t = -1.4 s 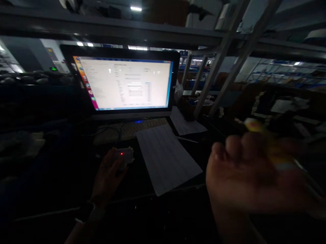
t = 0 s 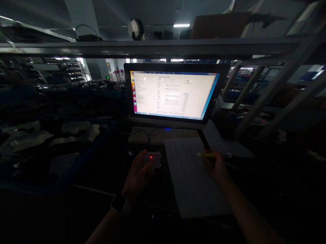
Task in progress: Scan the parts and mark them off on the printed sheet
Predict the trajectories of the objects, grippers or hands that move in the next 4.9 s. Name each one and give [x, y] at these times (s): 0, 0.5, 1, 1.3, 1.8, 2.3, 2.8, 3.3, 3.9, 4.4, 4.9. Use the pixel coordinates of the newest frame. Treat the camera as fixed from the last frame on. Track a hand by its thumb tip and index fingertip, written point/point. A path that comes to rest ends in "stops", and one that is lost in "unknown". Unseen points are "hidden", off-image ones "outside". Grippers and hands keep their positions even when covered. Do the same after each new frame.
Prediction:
yellow and white marker pen: [214, 155] [214, 155] [214, 155] [214, 154] [214, 155] [214, 154] [214, 154] [265, 164] [259, 174] stops
blue data cable: [140, 131] [140, 131] [140, 131] [140, 131] [137, 130] [128, 115] [150, 120] [148, 123] [153, 124] stops
left hand: [150, 169]/[153, 162] [151, 170]/[152, 163] [150, 170]/[153, 160] [151, 169]/[150, 160] [134, 151]/[127, 151] [135, 150]/[134, 148] [144, 155]/[144, 152] [143, 159]/[142, 154] stops
right hand: [212, 149]/[206, 153] [212, 149]/[206, 153] [211, 150]/[205, 152] [211, 149]/[206, 152] [211, 150]/[205, 152] [212, 149]/[206, 152] [212, 149]/[206, 151] [247, 162]/[249, 155] [249, 177]/[247, 167] stops

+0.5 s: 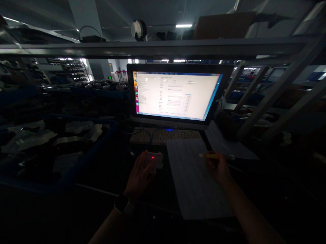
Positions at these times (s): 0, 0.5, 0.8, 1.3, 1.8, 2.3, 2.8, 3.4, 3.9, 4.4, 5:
yellow and white marker pen: [217, 157] [216, 157] [217, 156] [217, 157] [217, 156] [217, 156] [270, 167] [264, 177] stops
blue data cable: [141, 131] [141, 131] [141, 131] [139, 130] [130, 116] [152, 120] [150, 123] [155, 125] stops
left hand: [152, 170]/[154, 164] [152, 170]/[155, 161] [152, 170]/[152, 161] [135, 152]/[129, 152] [137, 151]/[136, 148] [146, 156]/[146, 153] [145, 160]/[144, 154] stops
right hand: [214, 151]/[208, 154] [214, 151]/[208, 154] [213, 151]/[208, 154] [214, 151]/[208, 154] [215, 151]/[208, 153] [215, 151]/[209, 153] [251, 165]/[253, 158] [253, 180]/[251, 170] stops

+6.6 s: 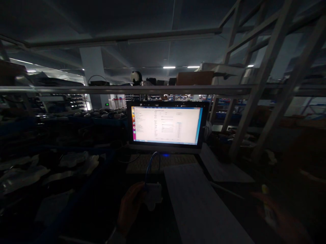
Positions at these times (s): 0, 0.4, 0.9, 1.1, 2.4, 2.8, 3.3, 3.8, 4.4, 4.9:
yellow and white marker pen: [268, 205] [268, 205] [269, 204] [273, 205] [280, 206] stops
blue data cable: [153, 154] [153, 154] [153, 153] [154, 153] [123, 151] stops
left hand: [143, 192]/[145, 186] [144, 192]/[145, 186] [143, 192]/[145, 186] [143, 192]/[144, 186] [136, 187]/[131, 184] stops
right hand: [260, 208]/[252, 196] [260, 208]/[253, 196] [259, 207]/[254, 195] [257, 205]/[256, 193] [264, 203]/[261, 195] stops

